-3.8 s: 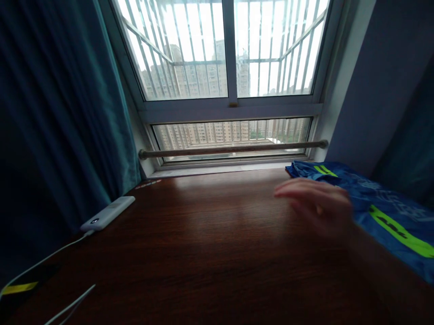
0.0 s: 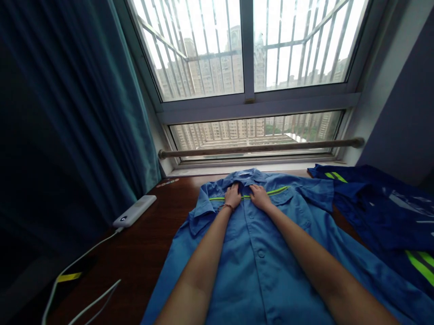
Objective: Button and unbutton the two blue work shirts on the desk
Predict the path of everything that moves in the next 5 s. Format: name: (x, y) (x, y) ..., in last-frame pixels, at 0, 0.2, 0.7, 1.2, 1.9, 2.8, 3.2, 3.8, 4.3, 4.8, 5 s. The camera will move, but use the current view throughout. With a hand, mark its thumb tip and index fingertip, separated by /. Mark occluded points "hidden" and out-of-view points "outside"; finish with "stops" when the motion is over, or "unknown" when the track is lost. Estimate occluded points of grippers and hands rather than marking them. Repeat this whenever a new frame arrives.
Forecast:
left hand: (240, 192)/(241, 184) (242, 193)/(244, 185) (245, 191)/(244, 190) (246, 190)/(241, 188) (245, 190)/(240, 188) (245, 190)/(241, 188) (245, 191)/(242, 190) (244, 192)/(245, 191) stops
right hand: (251, 193)/(249, 187) (251, 194)/(250, 183) (255, 188)/(250, 183) (247, 193)/(244, 192) (248, 193)/(245, 192) (246, 194)/(245, 195) (247, 193)/(246, 194) (247, 192)/(248, 194) (248, 192)/(248, 189) (249, 192)/(249, 193) (249, 192)/(250, 192)

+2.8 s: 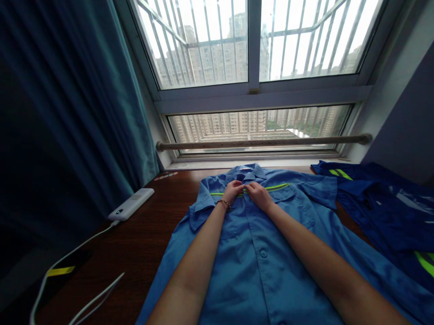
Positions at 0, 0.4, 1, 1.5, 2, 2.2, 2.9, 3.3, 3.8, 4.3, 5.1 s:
left hand: (246, 185)/(242, 184) (247, 187)/(243, 185) (245, 187)/(246, 187) (247, 187)/(246, 186) (247, 189)/(247, 187) (247, 190)/(247, 188) (246, 189)/(249, 188) (245, 188)/(246, 187) (252, 189)/(251, 190) (257, 208)/(250, 205) (250, 197)/(249, 197)
right hand: (248, 190)/(246, 190) (249, 189)/(247, 190) (249, 188)/(249, 190) (249, 188)/(249, 184) (250, 188)/(250, 188) (251, 187)/(251, 188) (250, 187)/(249, 188) (249, 187)/(248, 188) (258, 179)/(256, 180) (264, 177)/(263, 175) (252, 200)/(246, 199)

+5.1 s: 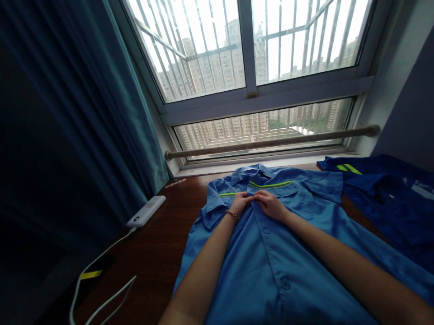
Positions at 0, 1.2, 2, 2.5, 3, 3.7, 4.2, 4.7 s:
light blue work shirt with thin neon stripe: (266, 237) (266, 238) (265, 237) (272, 234) (271, 224) stops
left hand: (256, 198)/(256, 198) (258, 196)/(256, 198) (251, 201)/(256, 202) (275, 205)/(265, 214) unknown
right hand: (258, 201)/(252, 200) (261, 203)/(255, 197) (271, 186)/(269, 185) (276, 180)/(273, 180) (263, 200)/(257, 197) (264, 206)/(258, 206) (262, 206)/(262, 209) (264, 206)/(258, 197)

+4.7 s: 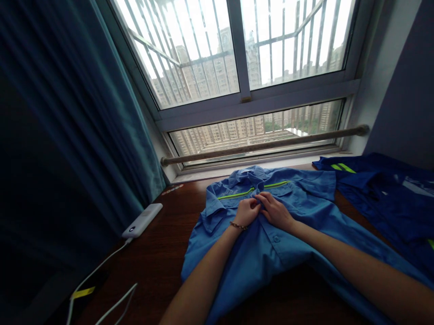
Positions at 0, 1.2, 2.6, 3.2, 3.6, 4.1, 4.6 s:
light blue work shirt with thin neon stripe: (269, 229) (265, 217) stops
left hand: (259, 206)/(259, 210) (259, 204)/(254, 205) (275, 213)/(269, 197) (262, 204)/(260, 203) (260, 201)/(257, 202) (264, 206)/(260, 205) (263, 203)/(261, 203)
right hand: (263, 209)/(256, 200) (262, 209)/(260, 210) (272, 198)/(271, 198) (266, 209)/(261, 202) (263, 214)/(260, 209) (264, 210)/(262, 214) (266, 208)/(264, 213)

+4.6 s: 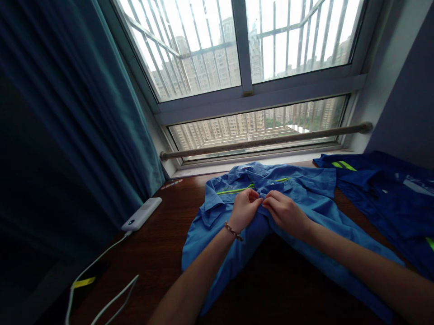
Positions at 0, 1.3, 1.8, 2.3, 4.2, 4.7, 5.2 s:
light blue work shirt with thin neon stripe: (264, 213) (267, 209) (248, 225) (178, 190) (161, 208) stops
dark blue work shirt with wide reflective stripes: (392, 194) (392, 194) (392, 194) (392, 194) (329, 229) (313, 242) (311, 305)
left hand: (263, 199)/(261, 199) (242, 201)/(239, 200) (250, 191)/(243, 185) (175, 198)/(175, 192) (252, 226)/(254, 215) (241, 228)/(245, 233) (187, 268)/(195, 269)
right hand: (266, 204)/(263, 209) (281, 188)/(284, 186) (259, 217)/(247, 208) (255, 219)/(249, 217) (267, 239)/(253, 222) (348, 275)/(325, 234) (389, 246)/(371, 237)

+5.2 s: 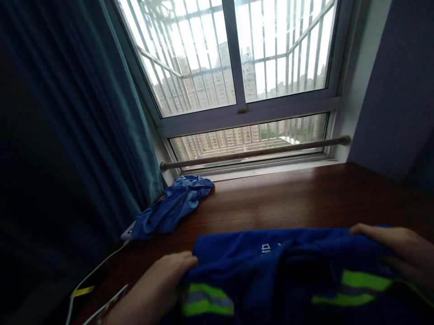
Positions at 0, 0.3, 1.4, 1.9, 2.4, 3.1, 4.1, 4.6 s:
dark blue work shirt with wide reflective stripes: (285, 275) (282, 254) (278, 253) (286, 248) (276, 250) (265, 245) (263, 242) (263, 248)
left hand: (188, 266)/(195, 266) (201, 191)/(202, 185) (226, 201)/(226, 199) (246, 212)/(245, 216) (195, 188)/(198, 185) (240, 208)/(239, 200) (255, 200)/(252, 199) (253, 201)/(251, 201)
right hand: (353, 237)/(342, 232) (296, 173)/(293, 166) (324, 217)/(329, 223) (326, 164)/(320, 168) (336, 162)/(335, 161) (264, 201)/(260, 201) (258, 207)/(255, 206) (256, 205)/(255, 207)

